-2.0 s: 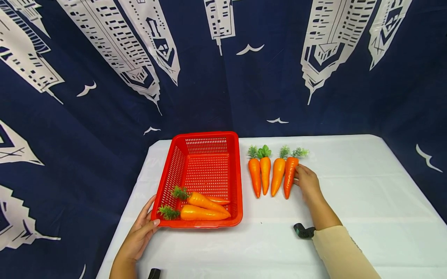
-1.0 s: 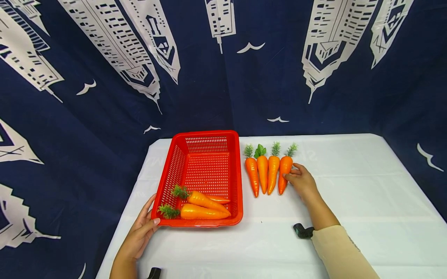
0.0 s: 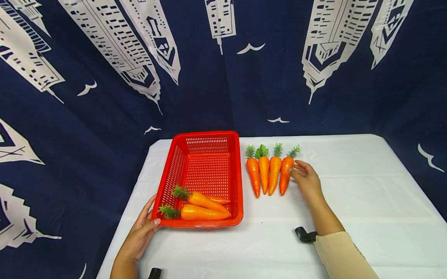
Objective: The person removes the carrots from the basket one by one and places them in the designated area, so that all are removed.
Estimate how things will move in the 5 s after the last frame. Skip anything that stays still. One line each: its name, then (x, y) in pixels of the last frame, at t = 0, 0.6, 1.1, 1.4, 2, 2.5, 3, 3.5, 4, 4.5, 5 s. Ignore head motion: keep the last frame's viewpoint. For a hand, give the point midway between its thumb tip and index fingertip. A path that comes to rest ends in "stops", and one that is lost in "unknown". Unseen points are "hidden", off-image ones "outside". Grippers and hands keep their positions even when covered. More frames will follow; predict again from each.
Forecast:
right hand: (298, 164) (290, 161) (279, 165) (273, 167) (262, 173) (253, 177) (246, 182) (239, 186) (231, 189) (222, 193) (215, 197)

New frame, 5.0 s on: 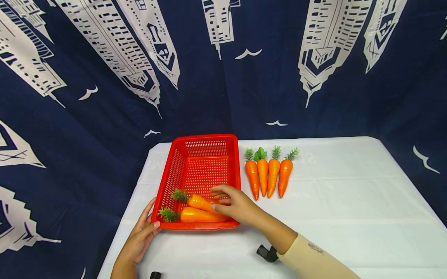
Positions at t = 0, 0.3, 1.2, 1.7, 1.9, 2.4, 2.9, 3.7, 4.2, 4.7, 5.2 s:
light orange toy carrot: (204, 205) (204, 205) (201, 202) (201, 202) (201, 202) (200, 203) (200, 203) (202, 200) (203, 197) (203, 193) (205, 191)
right hand: (215, 199) (209, 200) (201, 201) (201, 200) (200, 201) (203, 202) (203, 203) (204, 199) (203, 194) (203, 190) (203, 186)

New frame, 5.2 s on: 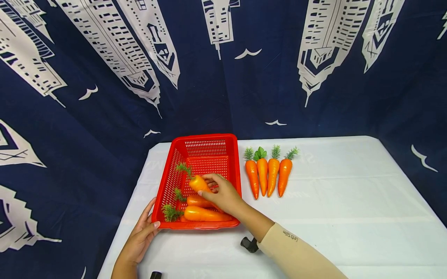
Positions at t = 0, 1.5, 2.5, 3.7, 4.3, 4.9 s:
light orange toy carrot: (205, 191) (218, 178) (244, 170) (268, 170) (276, 170) (285, 170)
right hand: (203, 185) (222, 168) (250, 160) (275, 159) (283, 159) (293, 160)

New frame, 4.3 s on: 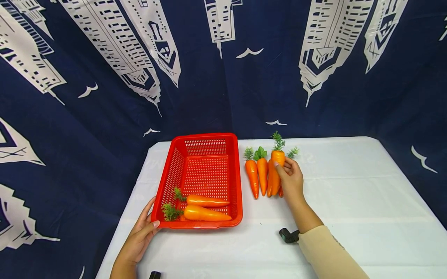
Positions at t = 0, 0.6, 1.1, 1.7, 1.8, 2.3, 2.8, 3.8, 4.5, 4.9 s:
light orange toy carrot: (277, 170) (285, 170) (289, 172) (290, 173) (291, 173) (292, 174) (294, 175) (295, 177) (296, 178) (298, 179)
right hand: (284, 159) (293, 160) (297, 161) (300, 162) (300, 163) (301, 165) (303, 167) (305, 170) (306, 173) (309, 173)

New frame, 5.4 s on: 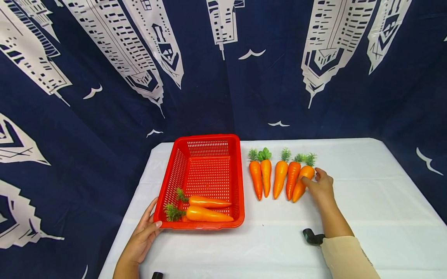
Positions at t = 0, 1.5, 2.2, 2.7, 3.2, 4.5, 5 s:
right hand: (315, 172) (304, 166) (293, 169) (283, 173) (271, 180) (242, 197) (228, 204)

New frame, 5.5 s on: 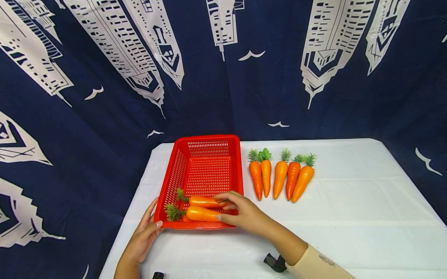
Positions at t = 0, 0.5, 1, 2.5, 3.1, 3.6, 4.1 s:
right hand: (220, 208) (210, 211) (205, 211) (201, 208) (201, 213) stops

